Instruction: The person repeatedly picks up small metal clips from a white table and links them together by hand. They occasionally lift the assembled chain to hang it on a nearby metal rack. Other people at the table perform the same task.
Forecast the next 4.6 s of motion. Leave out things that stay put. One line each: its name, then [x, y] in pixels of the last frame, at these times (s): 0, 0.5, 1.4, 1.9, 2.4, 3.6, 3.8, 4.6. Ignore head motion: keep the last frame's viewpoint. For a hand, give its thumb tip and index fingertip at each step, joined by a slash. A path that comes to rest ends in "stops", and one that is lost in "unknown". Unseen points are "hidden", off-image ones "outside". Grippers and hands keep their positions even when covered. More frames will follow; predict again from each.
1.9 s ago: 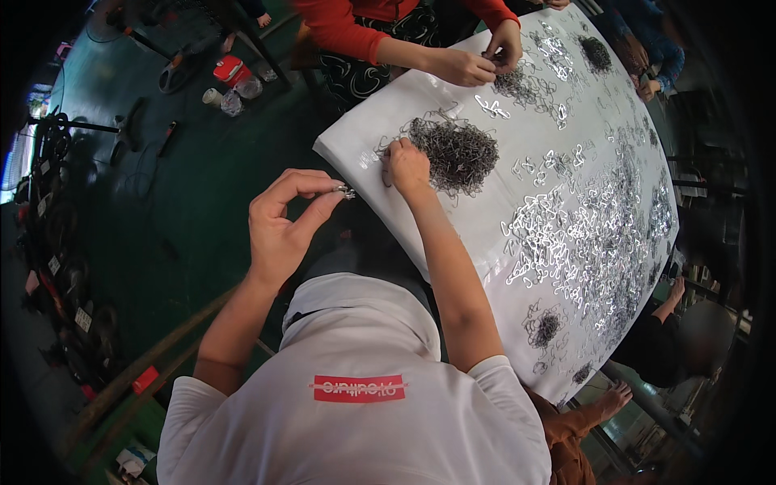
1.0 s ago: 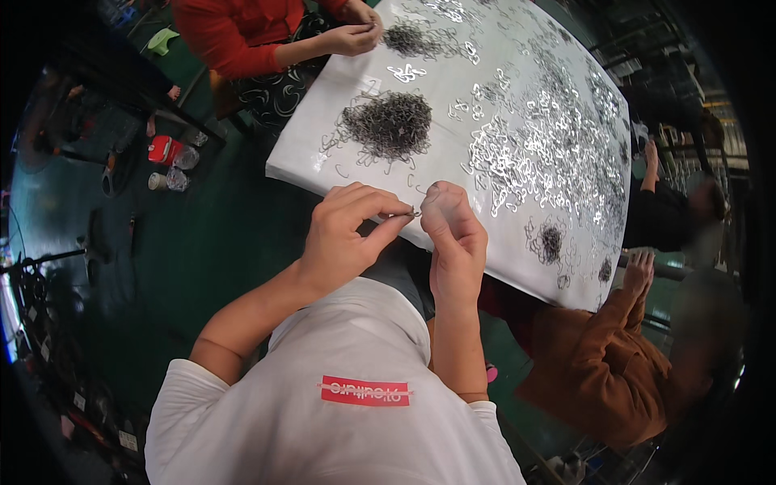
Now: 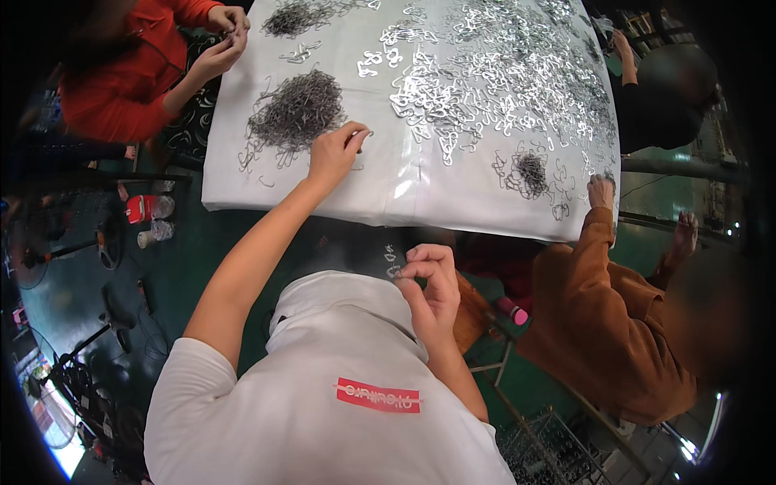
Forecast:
chain of linked metal clips: [393, 263] [316, 253] [278, 255] [281, 257] [310, 248] [430, 248] [435, 247] [386, 247]
shiny flat metal clip: [369, 133] [309, 231] hidden hidden hidden hidden hidden hidden
dark wire hook: hidden hidden hidden [302, 149] [332, 165] hidden hidden hidden
shiny flat metal clip: hidden hidden hidden hidden hidden hidden [423, 133] [394, 210]
left hand: [364, 137]/[366, 134] [302, 235]/[300, 227] [276, 261]/[267, 256] [279, 263]/[271, 258] [310, 253]/[306, 248] [413, 145]/[412, 135] [416, 139]/[420, 129] [387, 210]/[388, 203]
right hand: [397, 280]/[402, 274] [320, 257]/[323, 254] [308, 157]/[307, 152] [307, 152]/[305, 149] [330, 178]/[332, 178] [435, 269]/[446, 265] [433, 266]/[441, 262] [387, 255]/[392, 251]

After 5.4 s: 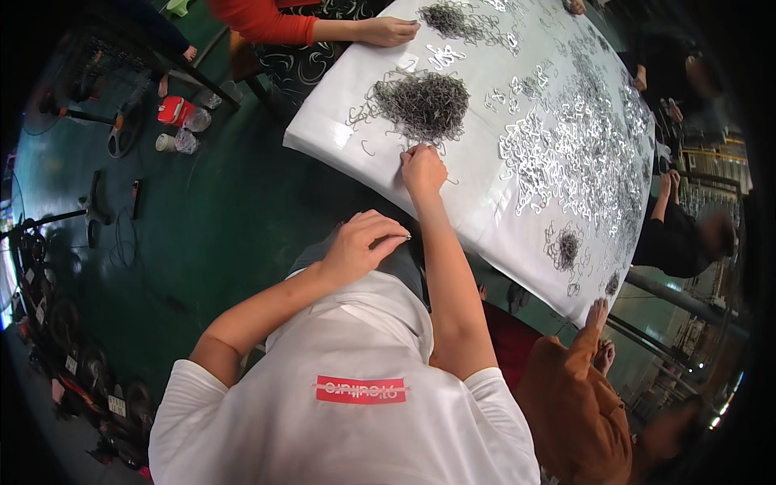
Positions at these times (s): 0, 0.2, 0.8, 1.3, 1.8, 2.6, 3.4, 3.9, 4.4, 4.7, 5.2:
chain of linked metal clips: [406, 238] [410, 237] [461, 260] [489, 266] [494, 263] [465, 251] [406, 231] [395, 227] stops
dark wire hook: [407, 149] [416, 158] [466, 265] [495, 271] hidden hidden hidden hidden hidden hidden hidden
shiny flat metal clip: hidden hidden hidden hidden [511, 202] [482, 243] hidden hidden hidden hidden hidden
left hand: [400, 239]/[403, 232] [403, 240]/[405, 233] [453, 260]/[459, 256] [481, 259]/[486, 254] [504, 200]/[511, 199] [475, 240]/[479, 238] [399, 235]/[403, 227] [390, 229]/[393, 221] stops
right hand: [408, 156]/[414, 155] [417, 163]/[420, 163] [470, 266]/[473, 265] [490, 272]/[496, 273] [490, 275]/[496, 276] [463, 260]/[468, 258] [370, 121]/[370, 115] [401, 143]/[405, 141] [387, 130]/[372, 117] [395, 133]/[397, 126] [394, 132]/[402, 134]

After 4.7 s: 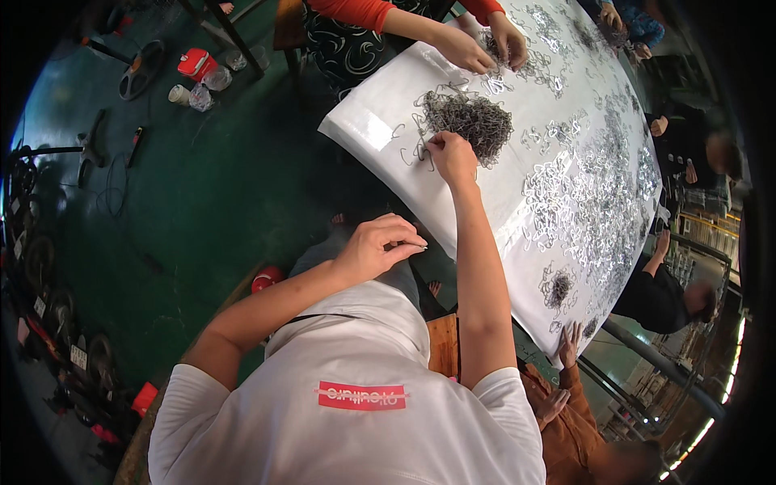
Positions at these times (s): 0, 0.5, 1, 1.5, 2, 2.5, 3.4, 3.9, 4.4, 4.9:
chain of linked metal clips: [424, 247] [425, 248] [431, 252] [457, 269] [488, 286] [489, 288] [451, 253] [426, 245] [431, 247] [462, 270]
dark wire hook: hidden [426, 147] [441, 168] [463, 271] hidden hidden hidden hidden hidden hidden
shiny flat metal clip: hidden hidden hidden hidden hidden [520, 226] [458, 251] hidden hidden hidden
dark wire hook: hidden hidden hidden hidden hidden hidden hidden [433, 155] [450, 164] [467, 272]
left hand: [418, 250]/[423, 241] [418, 251]/[423, 244] [423, 253]/[430, 246] [448, 267]/[457, 262] [483, 273]/[491, 270] [513, 227]/[516, 225] [447, 252]/[454, 245] [418, 245]/[421, 239] [421, 249]/[426, 242] [455, 269]/[459, 265]
right hand: [429, 148]/[432, 142] [427, 147]/[434, 150] [442, 164]/[439, 169] [474, 274]/[471, 267] [492, 293]/[495, 294] [483, 297]/[485, 296] [440, 257]/[442, 256] [430, 160]/[433, 157] [448, 160]/[445, 162] [475, 274]/[471, 266]

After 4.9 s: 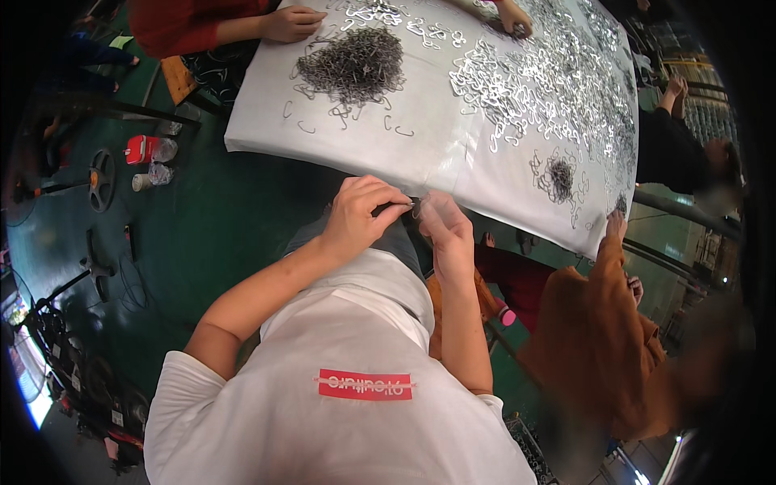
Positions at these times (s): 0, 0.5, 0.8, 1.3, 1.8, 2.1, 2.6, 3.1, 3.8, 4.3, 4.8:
chain of linked metal clips: [410, 206] [441, 212] [434, 220] [430, 217] [414, 212] [406, 207] [364, 205] [365, 205] [414, 215] [446, 212] [426, 210]
shiny flat metal clip: hidden hidden hidden [449, 86] [426, 191] [407, 204] hidden hidden hidden hidden hidden
dark wire hook: hidden hidden hidden hidden hidden hidden hidden [334, 93] [419, 216] hidden hidden
left hand: [402, 209]/[403, 202] [429, 161]/[438, 149] [449, 90]/[441, 83] [445, 93]/[445, 90] [419, 195]/[420, 187] [392, 209]/[395, 199] [360, 208]/[359, 201] [363, 209]/[360, 203] [406, 217]/[408, 209] [439, 142]/[442, 136] [453, 108]/[451, 103]
right hand: [425, 205]/[419, 198] [451, 224]/[455, 225] [441, 237]/[446, 237] [428, 230]/[431, 227] [418, 217]/[420, 215] [398, 214]/[401, 213] [339, 121]/[343, 117] [330, 97]/[338, 96] [425, 213]/[422, 204] [452, 224]/[455, 225] [427, 229]/[431, 226]

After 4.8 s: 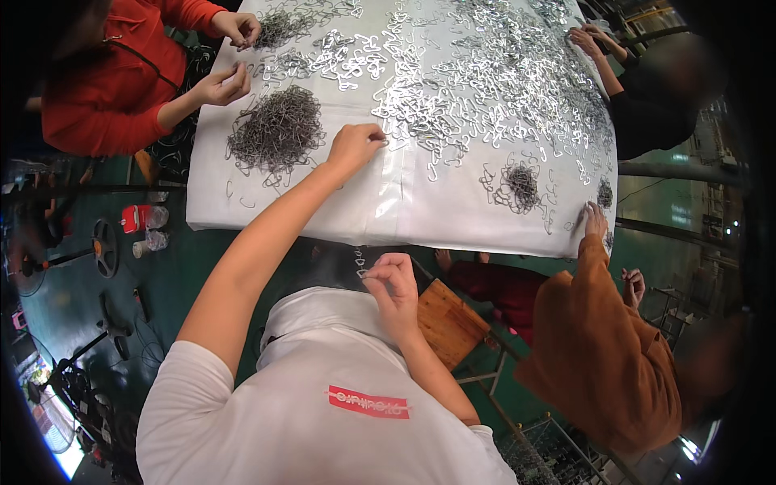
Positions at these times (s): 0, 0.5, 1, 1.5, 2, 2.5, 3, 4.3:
chain of linked metal clips: [361, 263] [341, 262] [307, 264] [292, 268] [301, 269] [351, 270] [383, 262] [330, 257]
shiny flat metal clip: [387, 141] [341, 235] [308, 262] hidden hidden hidden hidden hidden
dark wire hook: hidden hidden hidden hidden [311, 184] [357, 273] [394, 270] hidden
left hand: [385, 144]/[384, 138] [332, 232]/[335, 218] [296, 273]/[299, 263] [288, 275]/[287, 265] [299, 274]/[300, 265] [346, 271]/[345, 263] [381, 191]/[384, 182] [318, 258]/[319, 252]
right hand: [366, 281]/[367, 278] [346, 270]/[347, 267] [317, 264]/[316, 255] [261, 162]/[269, 157] [308, 193]/[308, 198] [364, 269]/[365, 268] [393, 271]/[397, 272] [329, 264]/[332, 259]

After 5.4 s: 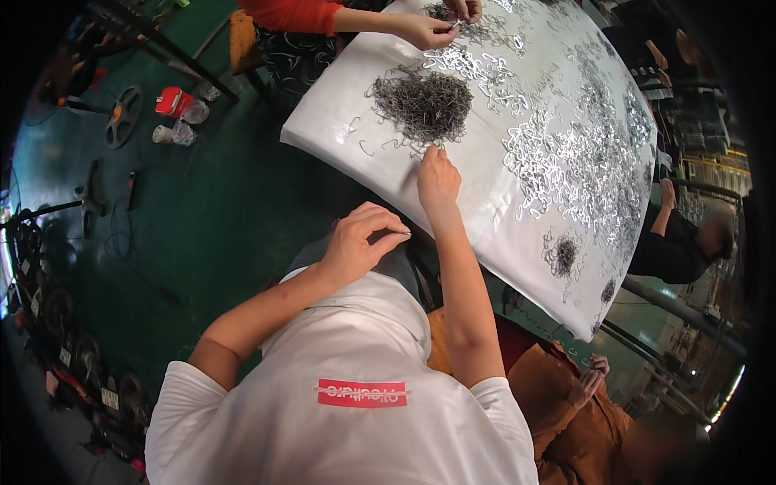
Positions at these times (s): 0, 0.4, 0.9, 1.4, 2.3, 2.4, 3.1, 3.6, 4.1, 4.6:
chain of linked metal clips: [407, 235] [432, 245] [466, 265] [486, 270] [465, 265] [463, 266] [422, 253] [369, 223] [320, 209] [303, 203]
dark wire hook: [438, 145] [462, 199] [472, 266] hidden hidden hidden hidden hidden hidden hidden
shiny flat metal clip: hidden hidden hidden hidden [491, 232] [490, 242] [422, 253] hidden hidden hidden
dark wire hook: hidden hidden hidden hidden hidden hidden hidden [423, 150] [430, 153] [325, 203]
left hand: [402, 236]/[402, 230] [426, 248]/[428, 242] [454, 264]/[462, 259] [500, 221]/[502, 211] [492, 228]/[492, 226] [487, 240]/[486, 236] [411, 256]/[417, 248] [364, 231]/[365, 224] [313, 214]/[309, 208] [299, 214]/[293, 208]
right hand: [425, 162]/[429, 159] [459, 208]/[454, 207] [476, 267]/[478, 267] [484, 284]/[491, 287] [466, 280]/[471, 278] [465, 276]/[470, 276] [430, 197]/[431, 191] [422, 157]/[424, 154] [434, 145]/[430, 152] [320, 185]/[318, 184]

